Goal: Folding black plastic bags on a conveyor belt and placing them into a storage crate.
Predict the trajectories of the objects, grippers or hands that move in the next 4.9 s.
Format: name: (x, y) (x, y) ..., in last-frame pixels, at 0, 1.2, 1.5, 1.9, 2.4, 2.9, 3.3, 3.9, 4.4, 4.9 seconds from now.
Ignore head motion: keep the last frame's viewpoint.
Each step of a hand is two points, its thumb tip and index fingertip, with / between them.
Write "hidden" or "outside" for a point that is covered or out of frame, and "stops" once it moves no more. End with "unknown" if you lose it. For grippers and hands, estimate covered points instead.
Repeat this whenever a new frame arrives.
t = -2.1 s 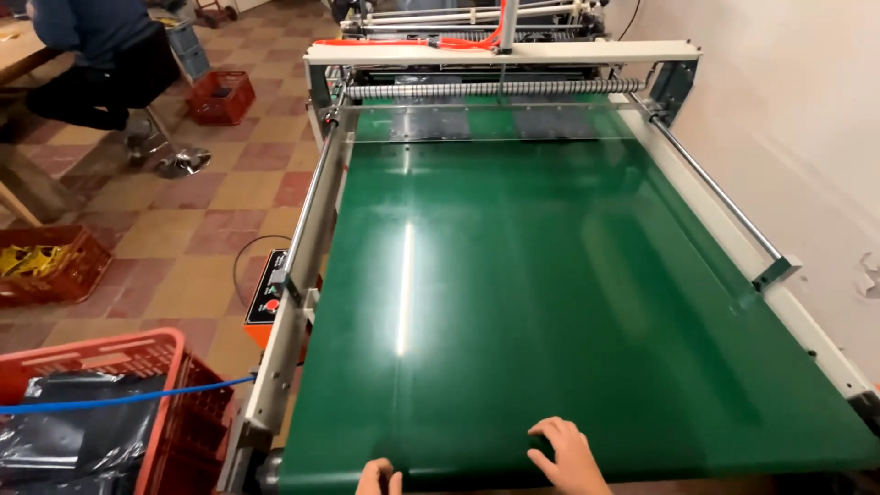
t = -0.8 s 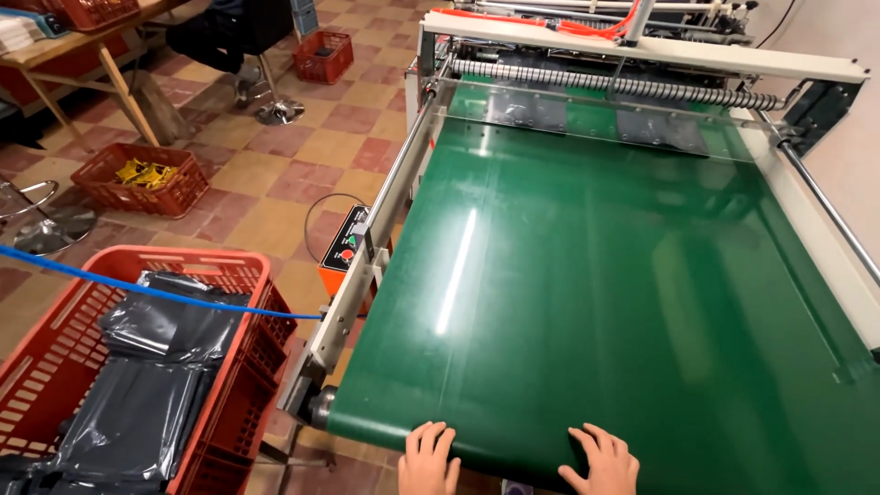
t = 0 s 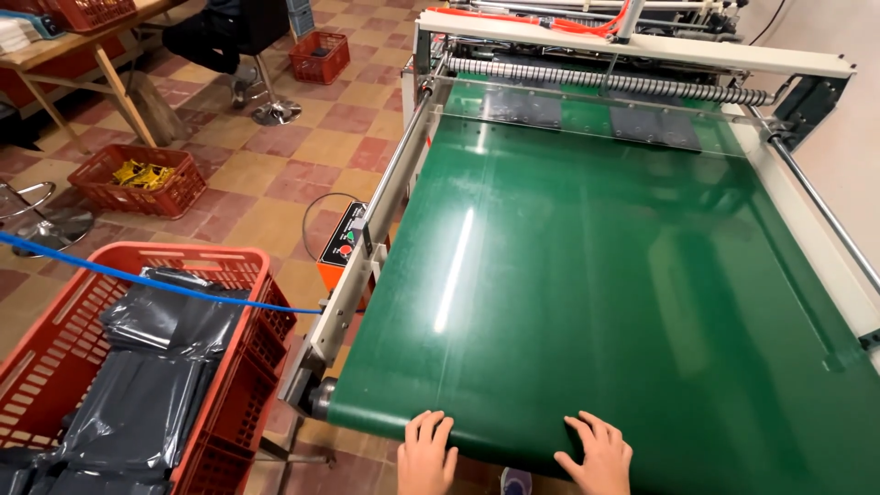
glossy black plastic bag stack: (524, 106) (524, 106) (524, 106) (524, 106) (524, 106) (500, 296) (497, 302) (570, 302) (547, 323) (554, 314)
left hand: (453, 452)/(448, 419) (476, 468)/(473, 444) (493, 470)/(491, 454) (507, 476)/(504, 457) (524, 458)/(517, 406) (542, 443)/(528, 413) (536, 414)/(537, 407) (490, 408)/(490, 399) (494, 263)/(487, 262) (543, 283)/(530, 277)
right hand: (559, 456)/(569, 415) (574, 441)/(580, 428) (583, 433)/(584, 424) (592, 413)/(584, 403) (599, 424)/(586, 419) (582, 391)/(559, 406) (559, 400)/(565, 371) (639, 442)/(645, 429) (602, 285)/(607, 277) (577, 280)/(576, 272)

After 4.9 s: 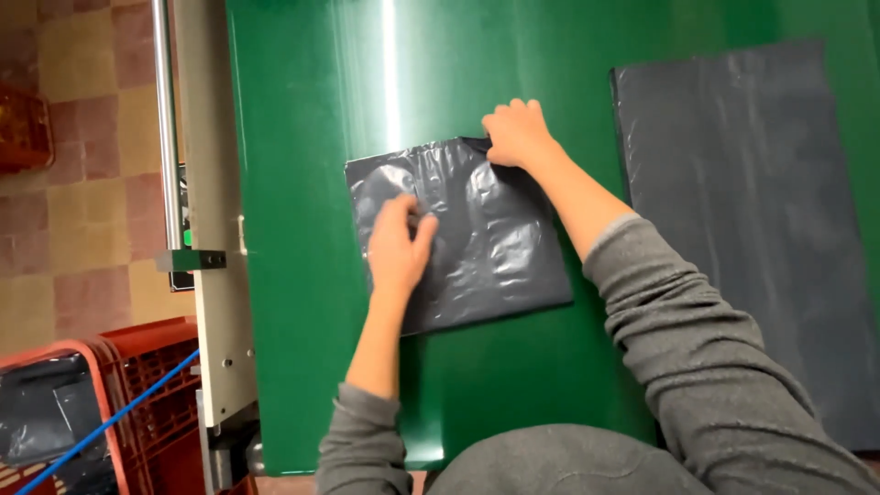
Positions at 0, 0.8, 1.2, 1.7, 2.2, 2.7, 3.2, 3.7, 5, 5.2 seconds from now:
glossy black plastic bag stack: (461, 237) (454, 268) (481, 294) (485, 282) (466, 272) stops
black plastic bag stack: (749, 206) (749, 206) (749, 206) (749, 206) (690, 224) (697, 228) (644, 248) (636, 269) (686, 298) (698, 282)
left hand: (424, 215)/(410, 198) (410, 316)/(402, 306) (444, 272)/(454, 294) (453, 273)/(437, 264) (622, 425)/(646, 389) (643, 386)/(657, 374) (593, 208)/(581, 198) (573, 206)/(555, 197) (647, 380)/(640, 368) (692, 278)/(683, 309)
right hand: (496, 147)/(492, 132) (524, 284)/(514, 271) (487, 344)/(473, 329) (533, 344)/(543, 310) (645, 429)/(676, 386) (690, 402)/(695, 372) (791, 197)/(793, 182) (698, 181)/(703, 156) (686, 399)/(678, 372) (706, 355)/(698, 339)

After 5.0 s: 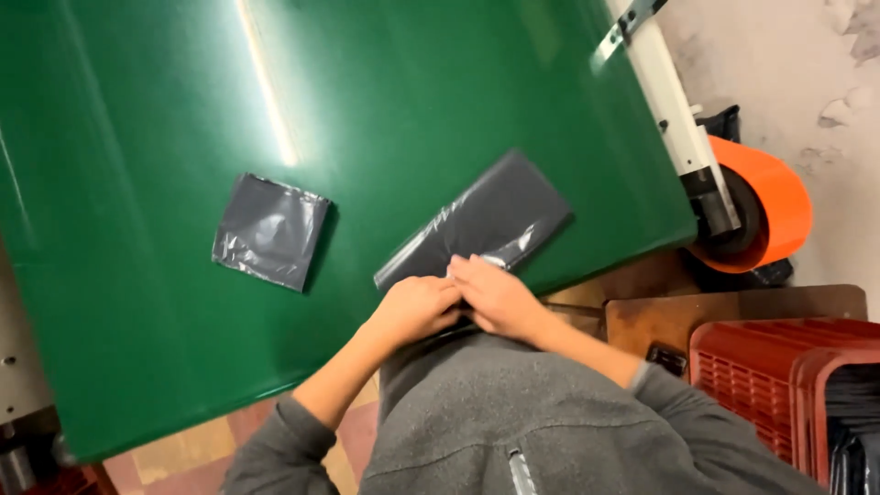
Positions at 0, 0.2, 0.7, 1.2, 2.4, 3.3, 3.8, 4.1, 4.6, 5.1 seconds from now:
glossy black plastic bag stack: (271, 231) (271, 231) (271, 231) (310, 217) outside hidden hidden hidden hidden hidden
black plastic bag stack: (481, 227) (499, 217) (539, 218) (319, 202) outside hidden hidden hidden hidden hidden
glossy black plastic bag stack: outside outside outside outside outside outside outside outside (112, 262) (193, 285)
left hand: (450, 302)/(444, 293) (459, 196)/(468, 230) (492, 205)/(485, 197) (258, 194)/(241, 192) (529, 346)/(537, 322) (519, 441)/(524, 420) (267, 451)/(240, 426) (240, 437)/(188, 398) (216, 402)/(209, 392) (105, 443)/(101, 426)
right hand: (474, 304)/(457, 278) (501, 272)/(495, 260) (546, 240)/(547, 244) (333, 220)/(348, 186) outside unknown

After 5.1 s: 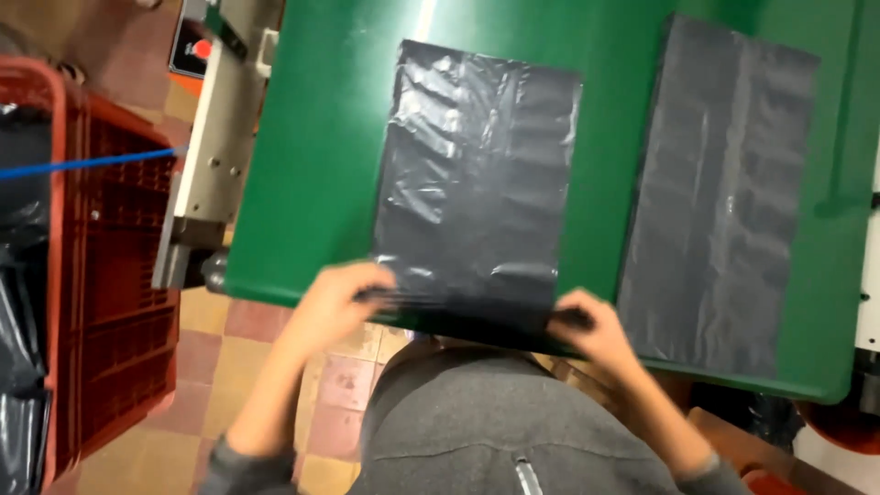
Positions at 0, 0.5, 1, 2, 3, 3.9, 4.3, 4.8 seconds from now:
glossy black plastic bag stack: (474, 193) (482, 154) (486, 140) (510, 207) (528, 179) stops
black plastic bag stack: (718, 199) (718, 199) (718, 199) (718, 199) (723, 179) (696, 179) (656, 203) (678, 191)
left hand: (385, 294)/(389, 277) (416, 74)/(407, 65) (446, 114)/(457, 120) (465, 239)/(458, 236) (607, 323)/(653, 274) (690, 124)/(686, 114) (644, 121)/(623, 109) (689, 143)/(678, 143)
right hand: (552, 321)/(557, 310) (547, 112)/(565, 85) (533, 116)/(537, 98) (472, 266)/(466, 244) (613, 310)/(652, 275) (835, 162)/(843, 149) (739, 141)/(759, 112) (764, 145)/(771, 136)

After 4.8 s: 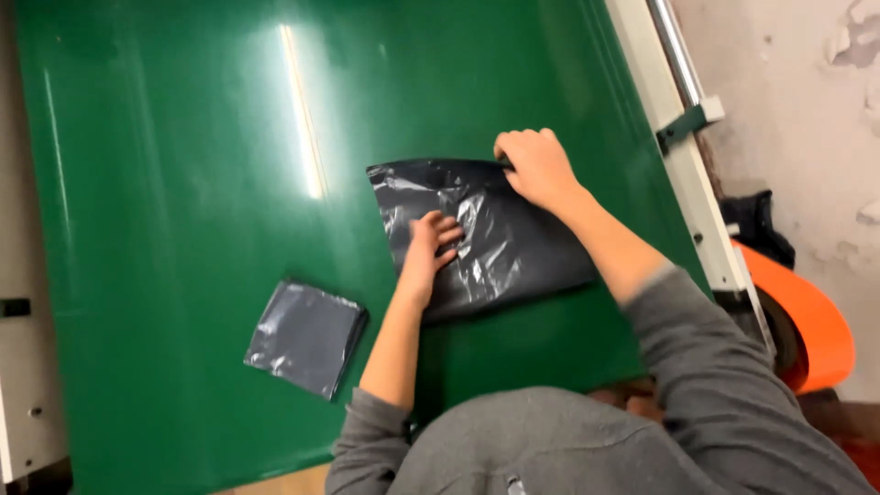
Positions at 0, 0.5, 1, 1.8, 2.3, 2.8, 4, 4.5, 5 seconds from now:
glossy black plastic bag stack: (305, 338) (305, 338) (305, 338) (305, 338) (324, 327) (315, 369) outside outside hidden
black plastic bag stack: (484, 237) (481, 254) (516, 272) (529, 279) (343, 299) (330, 347) outside outside hidden
left hand: (428, 224)/(437, 214) (429, 310)/(399, 278) (494, 278)/(498, 297) (469, 339)/(453, 329) (300, 302)/(269, 290) (306, 341)/(296, 326) unknown
right hand: (512, 177)/(509, 170) (548, 286)/(542, 280) (515, 344)/(502, 330) (536, 308)/(553, 281) (351, 326)/(371, 282) (327, 362)/(335, 315) outside outside (805, 491)/(789, 475)

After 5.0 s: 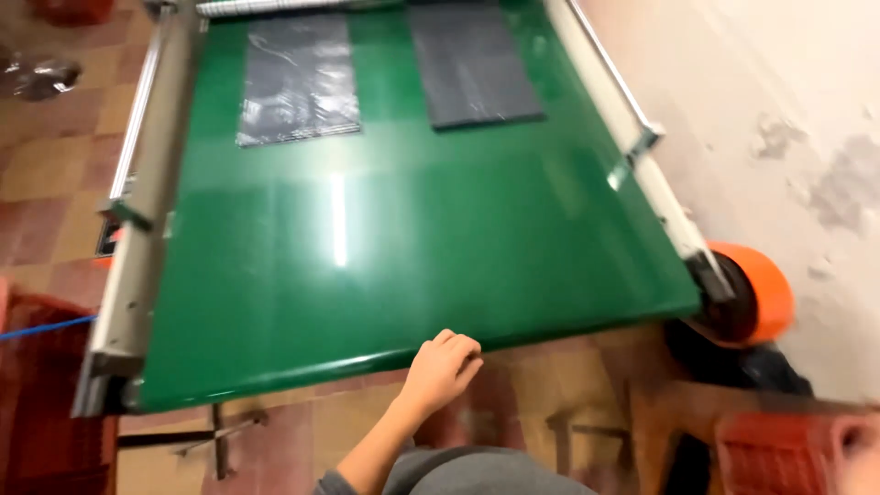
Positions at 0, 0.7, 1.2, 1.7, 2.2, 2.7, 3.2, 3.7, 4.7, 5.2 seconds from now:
glossy black plastic bag stack: (298, 78) (298, 78) (247, 254) (310, 223) (329, 214) (308, 207) (304, 218) (354, 251) (359, 231) (359, 231)
black plastic bag stack: (472, 65) (472, 65) (472, 65) (472, 65) (472, 65) (472, 65) (472, 65) (472, 65) (487, 116) (499, 179)
left hand: (477, 363)/(473, 356) (332, 373)/(311, 318) (309, 364)/(308, 354) (267, 213)/(267, 210) (285, 186)/(276, 184) (239, 221)/(286, 224) (279, 280)/(281, 273) (330, 245)/(322, 252) (463, 265)/(463, 262) (435, 179)/(428, 183)
right hand: (806, 389)/(793, 386) (381, 304)/(374, 297) (366, 341)/(353, 328) (400, 225)/(402, 222) (373, 196)/(377, 177) (371, 239)/(363, 226) (319, 272)/(308, 247) (377, 275)/(374, 271) (575, 281)/(569, 268) (523, 164)/(524, 160)

